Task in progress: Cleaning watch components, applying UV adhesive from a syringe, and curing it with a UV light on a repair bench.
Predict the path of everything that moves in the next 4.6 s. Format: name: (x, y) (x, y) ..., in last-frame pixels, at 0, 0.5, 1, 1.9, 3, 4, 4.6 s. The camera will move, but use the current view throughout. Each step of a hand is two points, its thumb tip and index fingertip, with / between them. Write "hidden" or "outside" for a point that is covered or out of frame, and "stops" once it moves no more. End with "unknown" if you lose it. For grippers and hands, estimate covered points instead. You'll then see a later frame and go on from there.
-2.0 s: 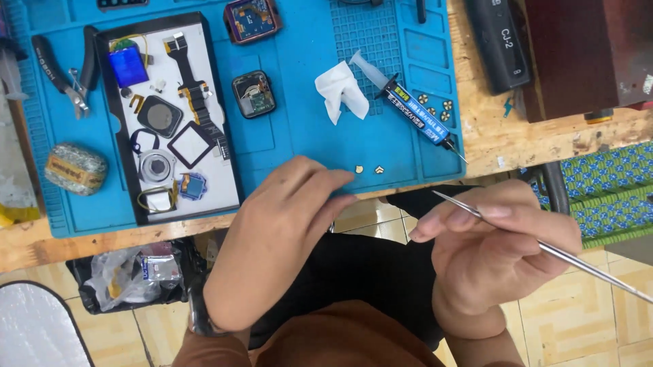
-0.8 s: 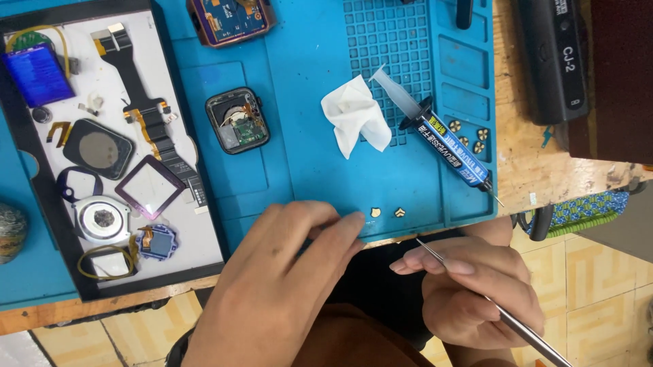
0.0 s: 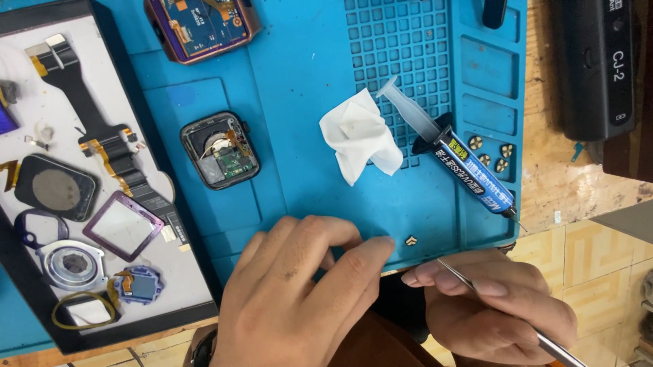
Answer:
thin metal pick tool: (508, 314) (494, 311) (482, 302) (475, 302) (455, 295) stops
left hand: (379, 247)/(389, 249) (380, 289)/(388, 260) (388, 274)/(388, 250) (390, 269)/(387, 249) (393, 266)/(389, 250) (396, 271)/(388, 252) (395, 272)/(388, 253)
right hand: (514, 323)/(489, 281) (459, 289)/(451, 276) (468, 300)/(435, 271) (443, 291)/(432, 272) (438, 291)/(430, 271) (430, 281)/(428, 267) (433, 288)/(428, 268)

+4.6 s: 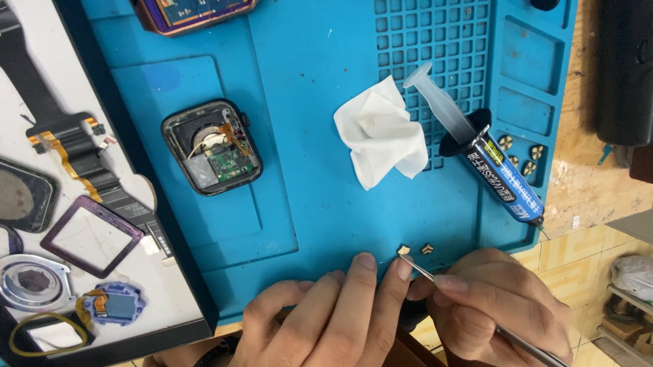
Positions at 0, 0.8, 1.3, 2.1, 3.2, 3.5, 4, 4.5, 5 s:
right hand: (455, 306)/(447, 281) (453, 304)/(445, 280) (452, 296)/(443, 281) (460, 298)/(447, 280) (460, 304)/(444, 281) (463, 305)/(444, 281) (446, 288)/(444, 281) (450, 292)/(446, 280) (455, 296)/(444, 281)

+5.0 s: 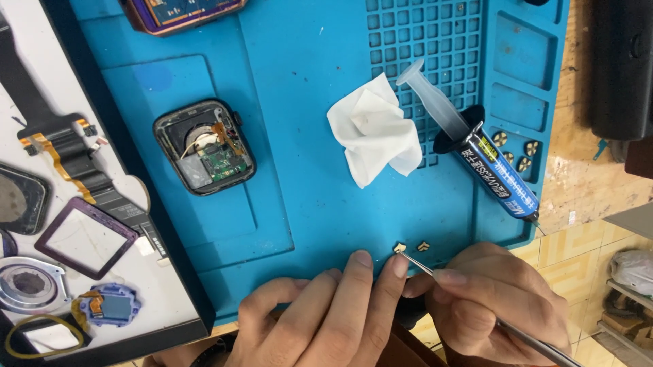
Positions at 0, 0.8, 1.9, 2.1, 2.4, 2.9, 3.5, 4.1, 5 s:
thin metal pick tool: (487, 313) (487, 313) (491, 313) (492, 313) (492, 312) (493, 312) (495, 312) (495, 313) (513, 315)
right hand: (450, 292)/(440, 278) (446, 285)/(440, 278) (461, 296)/(442, 277) (445, 276)/(443, 276) (462, 298)/(442, 275) (448, 274)/(443, 276) (458, 282)/(443, 274) (459, 288)/(443, 277) (476, 286)/(454, 273)

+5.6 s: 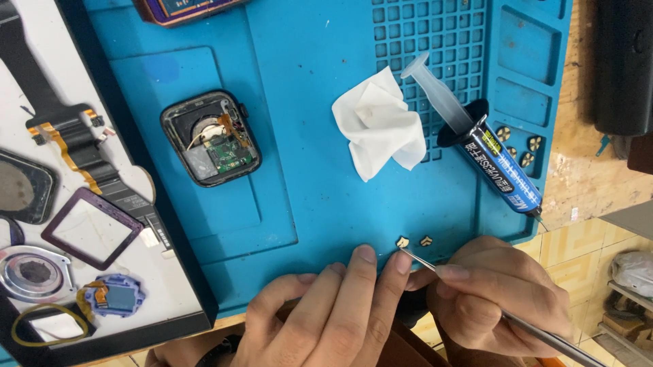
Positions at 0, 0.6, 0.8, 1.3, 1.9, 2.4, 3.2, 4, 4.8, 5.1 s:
right hand: (469, 287)/(444, 273) (465, 274)/(444, 271) (465, 281)/(444, 271) (466, 288)/(447, 269) (461, 263)/(444, 270) (463, 268)/(444, 269) (469, 285)/(448, 270) (474, 278)/(448, 268) (471, 282)/(449, 268) (471, 285)/(448, 269)

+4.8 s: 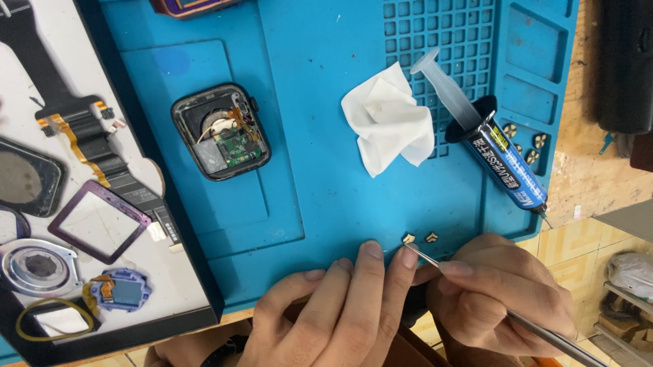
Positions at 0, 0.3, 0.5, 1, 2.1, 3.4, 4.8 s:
thin metal pick tool: (501, 308) (500, 308) (500, 308) (507, 308) (510, 309) (522, 309) (519, 308)
right hand: (471, 280)/(449, 267) (470, 283)/(448, 268) (472, 274)/(449, 267) (479, 282)/(453, 266) (483, 277)/(455, 266) (484, 269)/(460, 264) (491, 288)/(460, 265)

